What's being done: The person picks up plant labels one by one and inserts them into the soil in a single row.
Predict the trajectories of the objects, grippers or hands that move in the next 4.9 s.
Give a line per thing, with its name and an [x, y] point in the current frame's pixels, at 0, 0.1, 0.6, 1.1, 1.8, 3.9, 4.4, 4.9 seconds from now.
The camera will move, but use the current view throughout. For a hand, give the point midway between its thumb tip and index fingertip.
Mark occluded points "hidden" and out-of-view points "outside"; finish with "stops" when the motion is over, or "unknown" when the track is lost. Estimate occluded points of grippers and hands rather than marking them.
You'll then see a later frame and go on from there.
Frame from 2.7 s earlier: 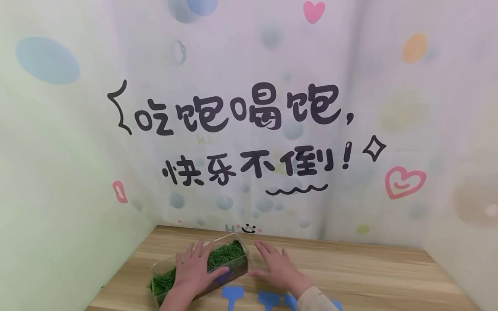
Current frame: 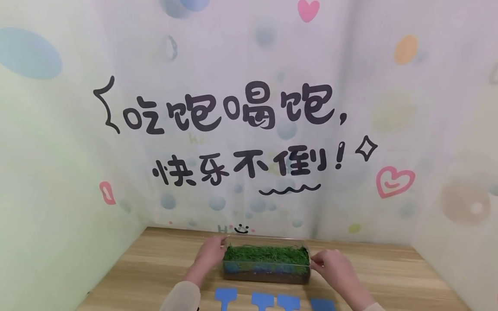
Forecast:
right hand: [308, 264] [309, 265] [308, 263] [291, 253] [251, 265] [223, 305] [228, 302] [233, 304]

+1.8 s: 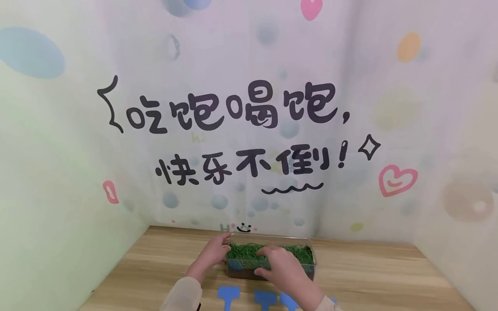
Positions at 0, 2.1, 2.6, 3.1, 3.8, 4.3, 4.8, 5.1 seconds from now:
blue T-shaped plant label: [229, 295] [224, 295] [223, 300] [226, 302] [236, 285] [242, 274] [247, 240] [246, 233]
right hand: [254, 264] [226, 304] [232, 300] [236, 302] unknown

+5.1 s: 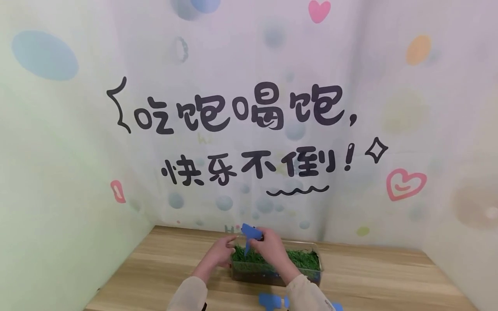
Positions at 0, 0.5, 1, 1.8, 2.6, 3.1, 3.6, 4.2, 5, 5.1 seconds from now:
blue T-shaped plant label: [251, 234] [247, 238] [243, 246] stops
right hand: [248, 241] [245, 241] [243, 246] [243, 247] [244, 248] [248, 245] [253, 245] [257, 244] [263, 247] [263, 248]

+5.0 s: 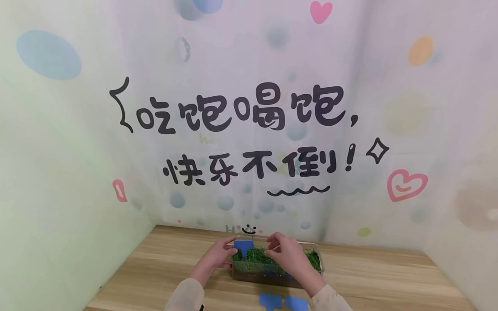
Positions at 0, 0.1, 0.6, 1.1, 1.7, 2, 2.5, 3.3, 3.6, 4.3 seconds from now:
blue T-shaped plant label: [270, 302] [270, 302] [270, 302] [270, 302] [270, 302] [265, 300] [257, 304] [253, 295] [255, 289] [262, 261]
right hand: [264, 247] [264, 248] [271, 254] [273, 275] [270, 303] [268, 310] [268, 310] [264, 304] [263, 297] [263, 273]

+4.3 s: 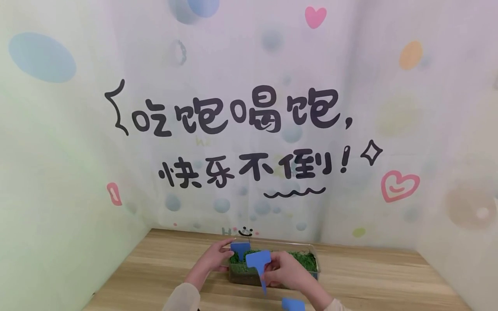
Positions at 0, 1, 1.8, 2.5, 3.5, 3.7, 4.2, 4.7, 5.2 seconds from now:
blue T-shaped plant label: [259, 263] [263, 242] [267, 231] [266, 238] [261, 246] stops
right hand: [261, 275] [262, 251] [265, 238] [264, 245] [261, 251] [261, 251] [263, 255] [264, 256] [268, 254]

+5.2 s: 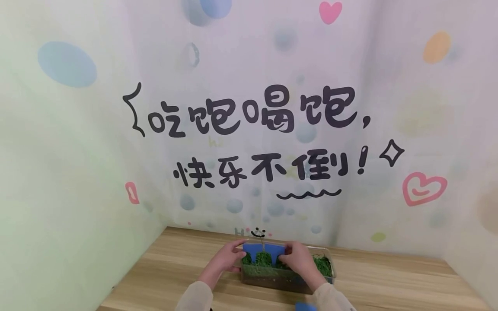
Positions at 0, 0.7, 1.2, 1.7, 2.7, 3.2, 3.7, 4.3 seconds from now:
right hand: [280, 257] [286, 254] [290, 255] [293, 258] [295, 268] [297, 278] [300, 286] [301, 295]

